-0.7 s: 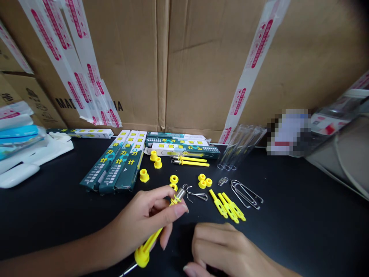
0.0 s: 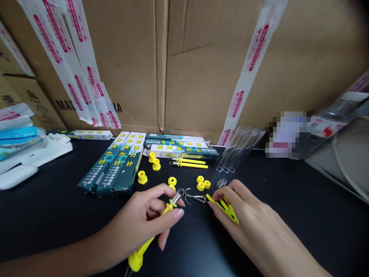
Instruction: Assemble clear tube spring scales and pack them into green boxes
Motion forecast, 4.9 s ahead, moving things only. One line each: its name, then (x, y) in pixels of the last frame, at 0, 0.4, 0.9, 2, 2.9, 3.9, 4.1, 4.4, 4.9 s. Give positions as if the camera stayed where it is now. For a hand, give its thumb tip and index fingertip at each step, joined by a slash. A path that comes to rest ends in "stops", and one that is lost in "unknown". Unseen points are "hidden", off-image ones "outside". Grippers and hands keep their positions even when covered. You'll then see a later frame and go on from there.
yellow rod with spring, cap and hook: (149, 240) (158, 233) (162, 233) (153, 244) (147, 248) (149, 261) (149, 262) (148, 264) (148, 265)
flat yellow slotted tab: (216, 203) (211, 202) (206, 213) (203, 211) (202, 219) (193, 213) (192, 212) (192, 215) (190, 213)
left hand: (184, 209)/(179, 209) (178, 198)/(183, 209) (180, 216)/(181, 209) (176, 209)/(175, 204) (170, 209)/(174, 209) (173, 211)/(173, 212) (171, 213)/(175, 215) stops
right hand: (215, 197)/(216, 206) (207, 204)/(213, 213) (200, 200)/(201, 211) (202, 197)/(198, 205) (198, 208)/(196, 216) (194, 211)/(201, 215) (193, 209)/(200, 214) (193, 214)/(198, 223) (193, 211)/(198, 220)

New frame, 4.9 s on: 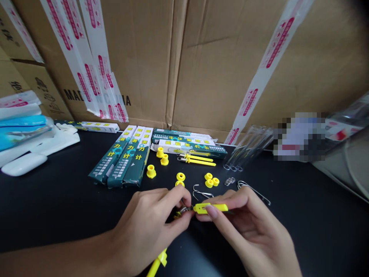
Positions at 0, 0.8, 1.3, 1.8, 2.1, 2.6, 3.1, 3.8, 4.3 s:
yellow rod with spring, cap and hook: (161, 256) (161, 254) (159, 256) (161, 257) (161, 256) (161, 258) (159, 260) (157, 257) (151, 248)
flat yellow slotted tab: (209, 208) (210, 217) (205, 205) (203, 209) (203, 207) (201, 207) (198, 207) (199, 215) (205, 199)
left hand: (180, 209)/(187, 210) (179, 208)/(185, 208) (183, 210)/(185, 207) (184, 210)/(185, 208) (186, 208)/(185, 207) (184, 210)/(184, 208) (181, 213)/(183, 211) (185, 212)/(170, 208) (196, 218)/(185, 205)
right hand: (208, 206)/(214, 216) (208, 221)/(222, 236) (205, 205)/(211, 213) (203, 214)/(208, 223) (203, 212)/(210, 221) (200, 211)/(209, 222) (196, 208)/(206, 220) (200, 220)/(209, 235) (208, 198)/(209, 201)

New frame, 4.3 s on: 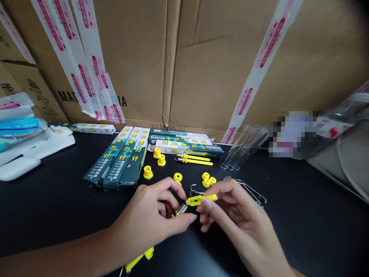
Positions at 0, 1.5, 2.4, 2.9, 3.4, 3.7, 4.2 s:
yellow rod with spring, cap and hook: (148, 251) (150, 242) (148, 252) (147, 255) (184, 211) (184, 208) (168, 235)
flat yellow slotted tab: (201, 199) (202, 201) (197, 212) (200, 216) (197, 215) (204, 215) (205, 199)
left hand: (193, 219)/(182, 206) (195, 209)/(182, 209) (185, 197)/(177, 227) (188, 196)/(173, 224) (188, 198)/(173, 226) (189, 195)/(170, 220) (190, 200)/(185, 228)
right hand: (204, 198)/(205, 201) (197, 194)/(194, 206) (183, 224)/(186, 217) (186, 217)/(180, 210) (184, 219)/(194, 226) (186, 217)/(200, 226) (198, 197)/(193, 205)

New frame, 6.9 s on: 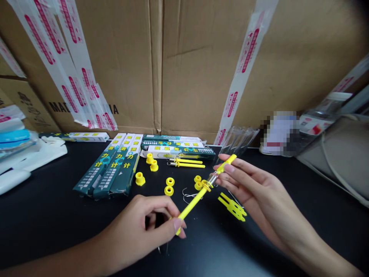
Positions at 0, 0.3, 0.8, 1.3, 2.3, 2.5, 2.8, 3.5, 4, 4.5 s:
yellow rod with spring, cap and hook: (193, 204) (190, 207) (172, 243) (166, 252) (165, 261) (165, 262) (163, 271) (164, 269) (163, 269) (161, 265)
flat yellow slotted tab: (226, 164) (223, 166) (198, 190) (183, 201) (183, 203) (181, 202) (183, 208) (183, 212) (184, 212) (182, 206)
small clear plastic piece: hidden hidden hidden hidden (220, 181) (222, 178) (200, 185) (186, 209) (186, 209) hidden
left hand: (184, 219)/(181, 233) (180, 223)/(188, 202) (186, 216)/(185, 196) (186, 209)/(182, 210) (188, 215)/(178, 213) (187, 215)/(173, 213) (189, 220)/(171, 226) (189, 223)/(178, 230) (189, 221)/(177, 227) (186, 214)/(172, 222)
right hand: (225, 163)/(221, 155) (224, 166)/(220, 156) (197, 192)/(203, 180) (201, 198)/(195, 186) (222, 182)/(219, 180) (224, 178)/(223, 179) (203, 187)/(202, 185) (184, 212)/(184, 208) (182, 217)/(181, 201) (270, 138)/(271, 135)

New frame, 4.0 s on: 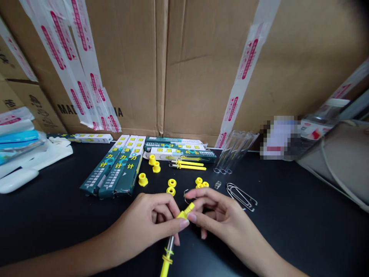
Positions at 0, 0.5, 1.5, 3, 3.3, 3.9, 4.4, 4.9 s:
yellow rod with spring, cap and hook: (165, 266) (164, 262) (164, 264) (166, 264) (173, 252) (176, 229) (179, 219) (181, 217)
flat yellow slotted tab: (186, 212) (184, 206) (185, 209) (185, 210) (181, 195) (167, 174) (167, 167) (166, 167)
clear plastic tube: (244, 152) (244, 152) (252, 150) (204, 180) (205, 172) (171, 151) (165, 153) (163, 154)
left hand: (191, 221)/(179, 227) (188, 214)/(174, 222) (190, 216)/(176, 222) (187, 225)/(184, 210) (183, 202)/(179, 196) (174, 182)/(169, 177) (175, 184)/(178, 179) (180, 189)/(177, 181)
right hand: (185, 216)/(183, 201) (270, 142)/(270, 139) (238, 162)/(243, 164) (186, 206)/(185, 207) (188, 199)/(181, 206) (174, 268)/(187, 264) (174, 236)/(183, 241) (173, 235)/(177, 230)

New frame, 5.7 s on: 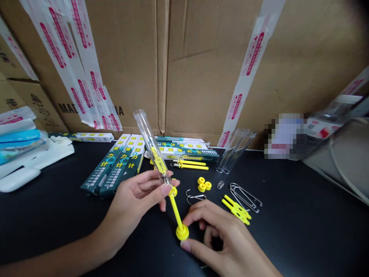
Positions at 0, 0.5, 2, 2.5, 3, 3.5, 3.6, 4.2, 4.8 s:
yellow rod with spring, cap and hook: (177, 214) (181, 210) (174, 202) (173, 201) (185, 211) (186, 215) (185, 214) (173, 202) (172, 204)
flat yellow slotted tab: (159, 162) (158, 163) (136, 160) (128, 162) (148, 176) (145, 162) (143, 161) (134, 159) (130, 161)
clear plastic tube: (153, 150) (153, 153) (159, 185) (154, 183) (156, 183) (154, 174) (156, 176) (158, 184) (156, 187)
left hand: (177, 185)/(173, 175) (180, 192)/(175, 180) (191, 227)/(191, 215) (187, 212)/(190, 208) (185, 208)/(186, 205) (182, 192)/(180, 196) (185, 198)/(182, 199) (185, 216)/(188, 209) (184, 225)/(193, 215)
right hand: (179, 241)/(182, 231) (182, 232)/(184, 225) (183, 224)/(186, 207) (182, 223)/(185, 218) (180, 229)/(182, 223) (193, 238)/(177, 210) (191, 234)/(185, 221) (189, 219)/(188, 210) (184, 229)/(189, 235)

